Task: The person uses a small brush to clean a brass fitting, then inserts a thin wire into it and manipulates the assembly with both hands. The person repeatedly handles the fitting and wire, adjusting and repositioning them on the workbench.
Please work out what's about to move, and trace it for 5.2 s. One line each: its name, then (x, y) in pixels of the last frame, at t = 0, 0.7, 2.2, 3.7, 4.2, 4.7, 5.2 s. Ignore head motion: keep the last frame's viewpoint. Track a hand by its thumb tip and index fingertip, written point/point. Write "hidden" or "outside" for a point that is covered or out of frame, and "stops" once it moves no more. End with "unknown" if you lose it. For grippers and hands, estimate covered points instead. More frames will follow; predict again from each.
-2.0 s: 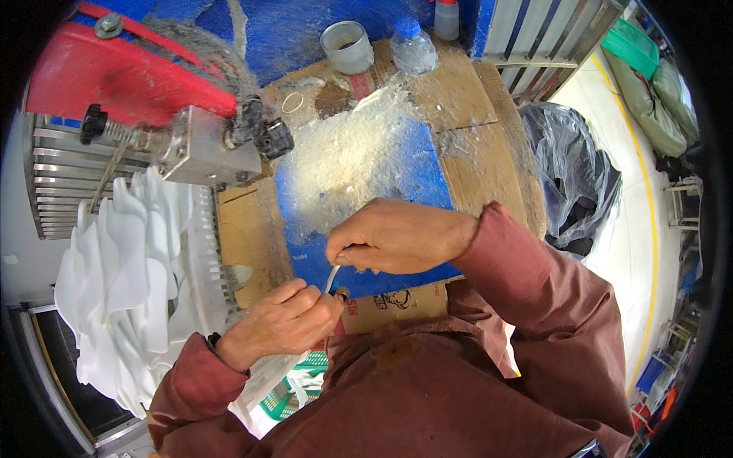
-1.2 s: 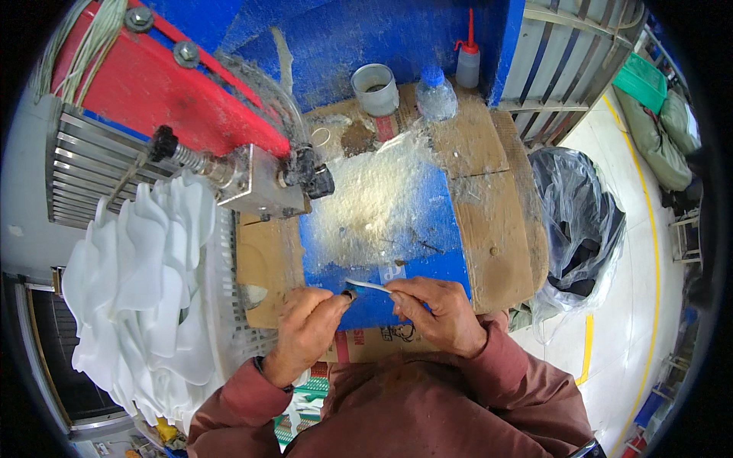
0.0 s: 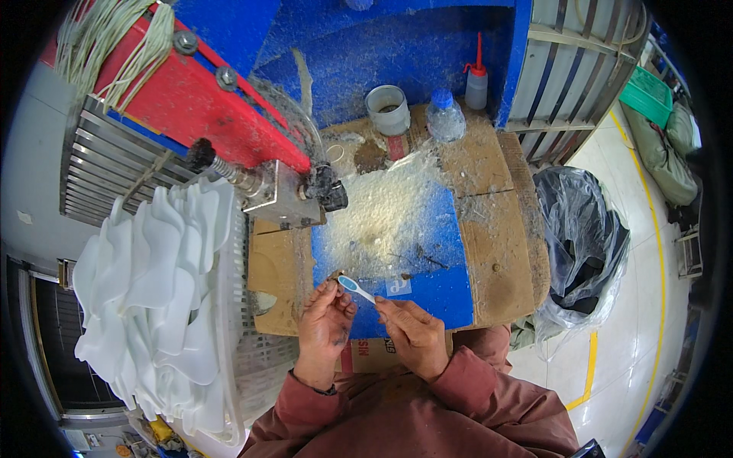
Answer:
white and blue toothbrush: (363, 293) (363, 295) (372, 289) (445, 275) (534, 270) (536, 268) (529, 267)
brass ring fitting: (338, 277) (335, 279) (343, 288) (347, 294) (451, 261) (476, 251) (471, 251)
left hand: (329, 285)/(331, 283) (324, 285)/(331, 287) (331, 294)/(339, 294) (340, 302)/(340, 296) (449, 270)/(449, 247) (471, 260)/(474, 235) (469, 260)/(471, 241)
right hand: (386, 319)/(380, 301) (394, 312)/(383, 298) (397, 301)/(387, 289) (466, 291)/(458, 279) (549, 292)/(543, 280) (549, 287)/(545, 277) (543, 285)/(537, 276)

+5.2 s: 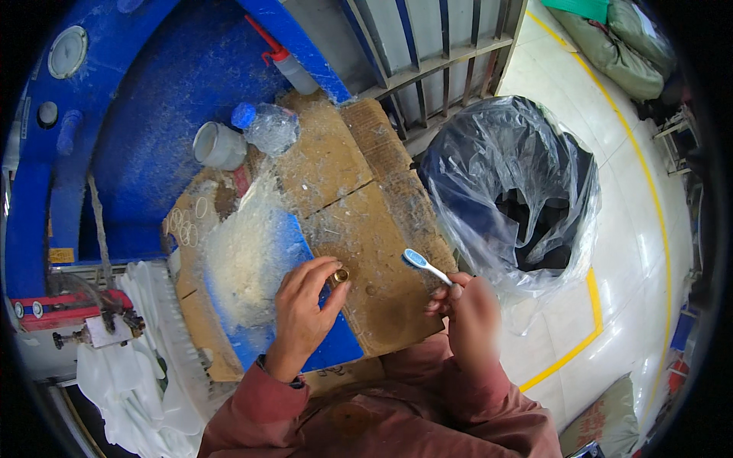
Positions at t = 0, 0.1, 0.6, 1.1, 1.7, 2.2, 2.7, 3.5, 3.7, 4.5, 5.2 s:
white and blue toothbrush: (432, 269) (431, 269) (421, 273) (384, 300) (350, 319) (339, 321) (326, 331) (321, 336) (318, 340) (327, 338) (331, 339)
brass ring fitting: (340, 275) (334, 278) (315, 294) (312, 302) (318, 301) (313, 309) (303, 318) (304, 319) (300, 319) (299, 330) (303, 331)
left hand: (343, 285)/(335, 265) (335, 290)/(329, 270) (314, 302)/(308, 284) (312, 312)/(307, 294) (317, 318)/(312, 296) (314, 326)/(309, 306) (307, 333)/(301, 314) (292, 330)/(296, 317) (290, 330)/(292, 316) (294, 339)/(293, 326) (300, 339)/(301, 322)
right hand: (456, 289)/(448, 275) (455, 288)/(447, 277) (450, 292)/(441, 279) (412, 319)/(404, 305) (382, 337)/(373, 318) (379, 334)/(367, 320) (380, 351)/(352, 334) (354, 352)/(340, 338) (351, 358)/(337, 343) (360, 340)/(342, 339) (364, 341)/(348, 342)

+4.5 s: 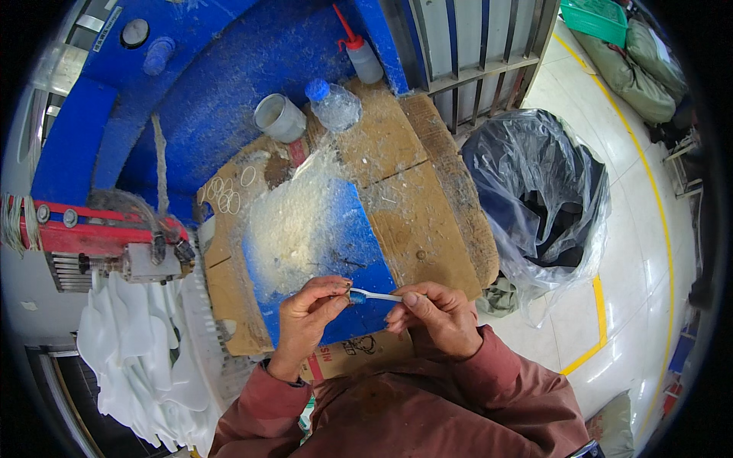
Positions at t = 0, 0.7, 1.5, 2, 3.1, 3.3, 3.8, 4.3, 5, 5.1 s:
white and blue toothbrush: (379, 297) (382, 297) (388, 299) (392, 292) (385, 294) (385, 296) (385, 298) (389, 302) (394, 144) (358, 133)
brass ring fitting: (348, 291) (350, 294) (354, 299) (351, 298) (328, 302) (329, 304) (331, 308) (332, 304) (316, 294) (311, 291)
left hand: (342, 300)/(343, 286) (347, 301)/(348, 285) (349, 308)/(353, 291) (345, 313)/(346, 295) (313, 308)/(320, 288) (315, 311)/(320, 291) (319, 316)/(320, 298) (321, 311)/(320, 295) (311, 294)/(315, 283) (310, 291)/(315, 280)
right hand: (412, 297)/(392, 298) (414, 298)/(397, 302) (421, 291)/(403, 299) (426, 282)/(413, 293) (418, 294)/(404, 291) (417, 297)/(402, 293) (414, 298)/(401, 295) (416, 302)/(402, 296) (426, 141)/(413, 142) (386, 126)/(376, 127)

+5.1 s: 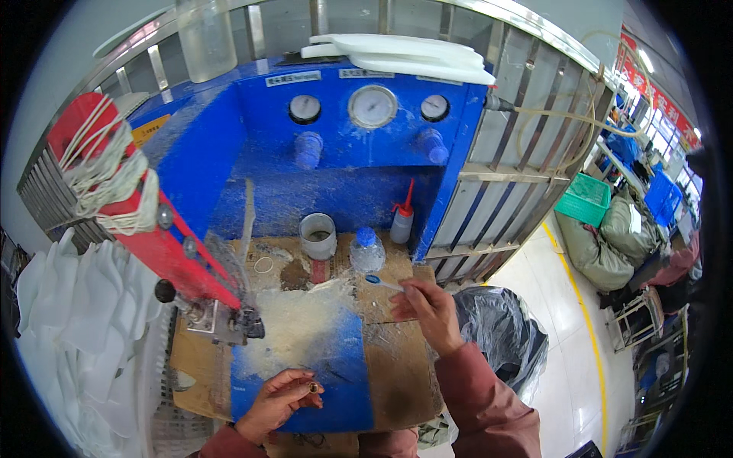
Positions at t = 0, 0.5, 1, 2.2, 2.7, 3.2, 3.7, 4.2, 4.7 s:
white and blue toothbrush: (388, 285) (341, 225) hidden hidden hidden hidden hidden hidden hidden
brass ring fitting: (313, 387) (291, 389) (322, 397) (391, 368) stops
small brass nozzle fitting: (397, 382) (397, 382) (397, 382) (397, 382) (392, 391) (386, 400) (381, 410) (377, 416) (373, 413)
left hand: (302, 386)/(309, 379) (283, 393)/(284, 386) (317, 401)/(317, 393) (391, 381)/(392, 375) (394, 385)/(392, 383) (393, 384)/(393, 381) (378, 411)/(380, 410) (369, 425)/(377, 420) (370, 420)/(375, 405)
right hand: (412, 289)/(401, 286) (334, 229)/(337, 221) (446, 318)/(440, 311) (456, 390)/(449, 385) (454, 389)/(447, 385) (453, 387)/(446, 384) (400, 412)/(388, 414) (391, 417)/(382, 420) (385, 414)/(378, 417)

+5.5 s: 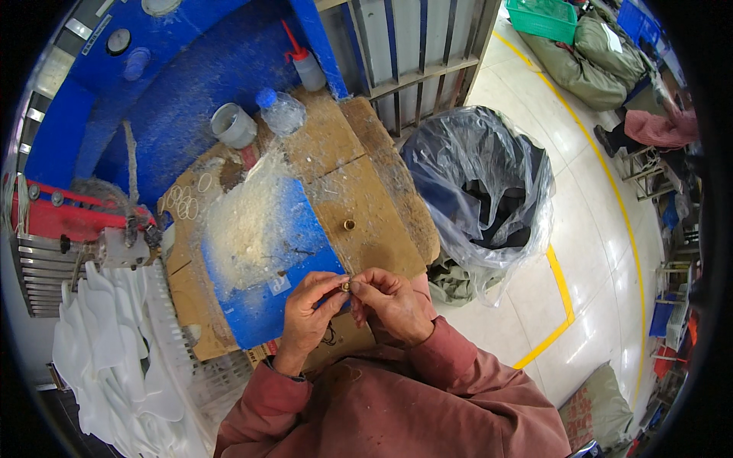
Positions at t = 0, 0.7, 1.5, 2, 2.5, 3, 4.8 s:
clear plastic bottle with blue cap: (282, 111) (282, 111) (282, 111) (282, 111) (287, 118) (230, 103) (219, 119)
left hand: (345, 296)/(344, 279) (337, 298)/(337, 279) (336, 297)/(339, 280) (311, 290)/(317, 284) (282, 328)/(287, 325) (273, 320)/(279, 309) (273, 317)/(281, 311)
right hand: (356, 283)/(351, 291) (349, 286)/(345, 291) (352, 285)/(348, 290) (325, 239)/(324, 227) (278, 112)/(277, 92) (230, 93)/(227, 72) (366, 154)/(367, 150)

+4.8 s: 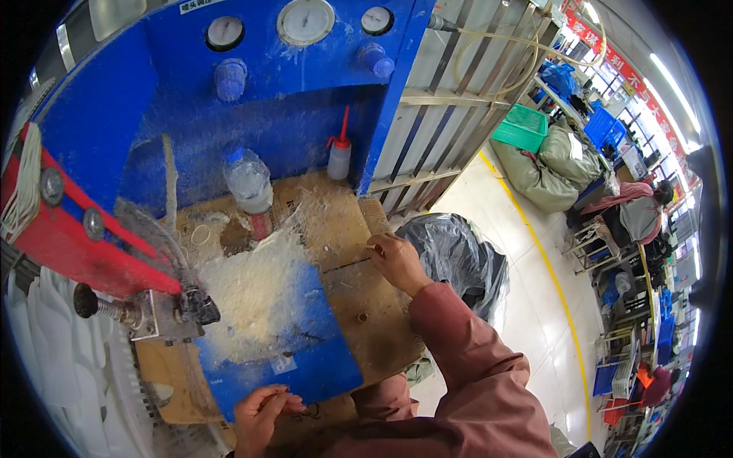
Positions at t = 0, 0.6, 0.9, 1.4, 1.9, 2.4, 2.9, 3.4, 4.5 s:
small brass nozzle fitting: hidden hidden hidden hidden hidden (306, 423) (324, 424) stops
thin metal wire: hidden hidden hidden hidden hidden (342, 417) (338, 423) (335, 433) (332, 426)
left hand: (280, 395)/(285, 388) (274, 385)/(286, 380) (277, 388)/(288, 380) (270, 396)/(276, 384) (278, 402)/(282, 390) (307, 431)/(310, 411) (317, 431)/(319, 417) stops
right hand: (374, 252)/(374, 248) (370, 240)/(373, 236) (367, 239)/(371, 234) (369, 237)/(373, 233) (419, 288)/(417, 292) (357, 424)/(351, 421) (354, 427)/(347, 425) (358, 431)/(348, 426) (351, 429)/(344, 422)

